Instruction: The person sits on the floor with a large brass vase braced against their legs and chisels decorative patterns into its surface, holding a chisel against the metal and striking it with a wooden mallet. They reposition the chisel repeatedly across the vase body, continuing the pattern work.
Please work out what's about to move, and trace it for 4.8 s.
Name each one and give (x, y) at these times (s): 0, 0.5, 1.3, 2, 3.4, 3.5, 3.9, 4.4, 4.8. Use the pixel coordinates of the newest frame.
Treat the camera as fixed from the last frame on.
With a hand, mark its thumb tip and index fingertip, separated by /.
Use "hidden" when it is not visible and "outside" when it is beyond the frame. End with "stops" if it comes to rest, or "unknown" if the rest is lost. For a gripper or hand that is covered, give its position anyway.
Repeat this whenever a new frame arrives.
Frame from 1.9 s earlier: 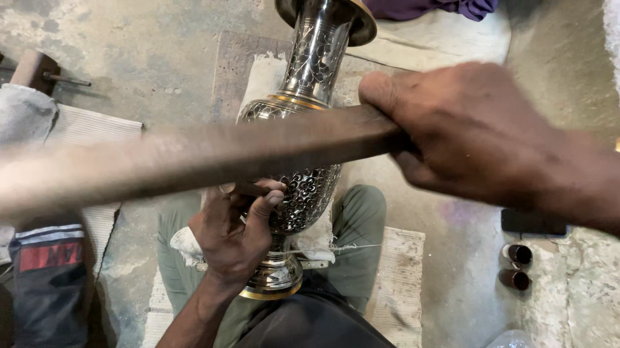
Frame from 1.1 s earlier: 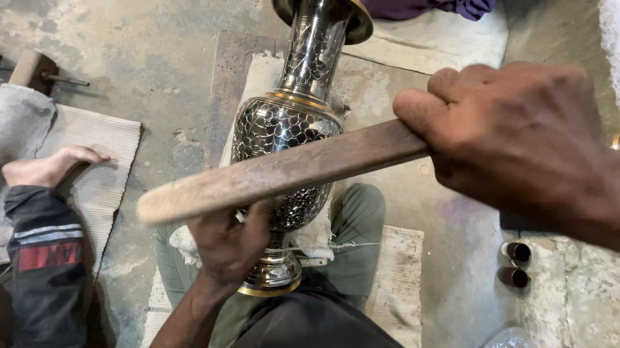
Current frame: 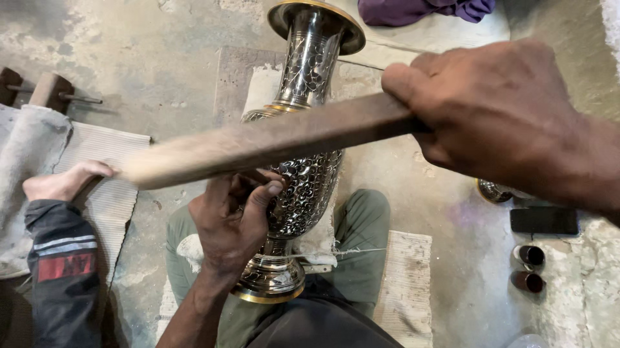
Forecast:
wooden mallet stick: (291, 135) (231, 101) (248, 128) (315, 102) (259, 81) (307, 119) (313, 129) (317, 102) (320, 45)
small metal chisel: (254, 175) (249, 170) (253, 177) (260, 157) (258, 154) (260, 159) (263, 166) (269, 142) (269, 138)
left hand: (267, 181)/(256, 155) (266, 179)/(253, 151) (275, 186)/(265, 168) (276, 170)/(265, 145) (273, 169)/(263, 133) (275, 168)/(265, 134) (281, 173)/(271, 159) (282, 157)/(275, 126) (281, 153)/(273, 119)
right hand: (406, 114)/(412, 103) (397, 120)/(402, 109) (401, 124)/(413, 113) (426, 104)/(429, 87) (411, 121)/(416, 106) (414, 117)/(419, 104) (416, 116)/(423, 104) (430, 121)/(434, 99) (409, 120)/(425, 103)

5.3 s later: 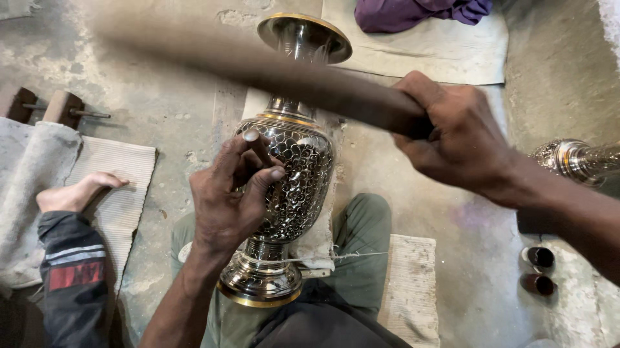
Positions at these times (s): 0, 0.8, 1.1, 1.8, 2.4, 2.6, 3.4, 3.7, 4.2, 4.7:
wooden mallet stick: (286, 77) (310, 118) (300, 67) (315, 119) (356, 80) (371, 144) (364, 143) (349, 141) (336, 154) (302, 159)
small metal chisel: (261, 150) (264, 153) (265, 148) (265, 154) (274, 167) hidden hidden hidden hidden hidden
left hand: (278, 165)/(264, 135) (278, 164)/(269, 135) (278, 165)/(269, 133) (277, 168)/(269, 139) (297, 174)/(288, 156) (301, 181)/(292, 161) (292, 180)/(285, 163) (294, 176)/(289, 161) (292, 179)/(292, 164) (284, 184)/(287, 164)
right hand: (391, 130)/(396, 100) (405, 128)/(407, 112) (403, 133)/(404, 110) (416, 126)/(414, 114) (423, 157)/(437, 142) (443, 157)/(454, 136) (453, 125)/(453, 110) (433, 130)/(431, 110) (422, 132)/(416, 106) (406, 122)/(403, 116)

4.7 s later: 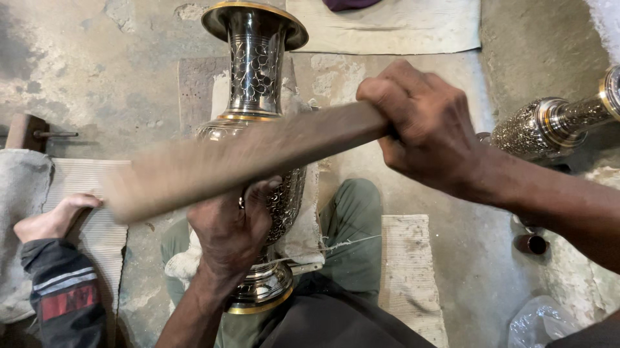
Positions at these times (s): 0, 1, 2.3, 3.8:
wooden mallet stick: (271, 155) (379, 135) (502, 122) (443, 155)
small metal chisel: hidden (217, 151) (285, 165) (292, 173)
left hand: (258, 182)/(255, 162) (228, 166)/(219, 141) (269, 180)/(290, 160) (266, 179)/(299, 167)
right hand: (372, 101)/(367, 96) (405, 139)/(422, 119) (409, 168)/(414, 155) (413, 178)/(420, 170)

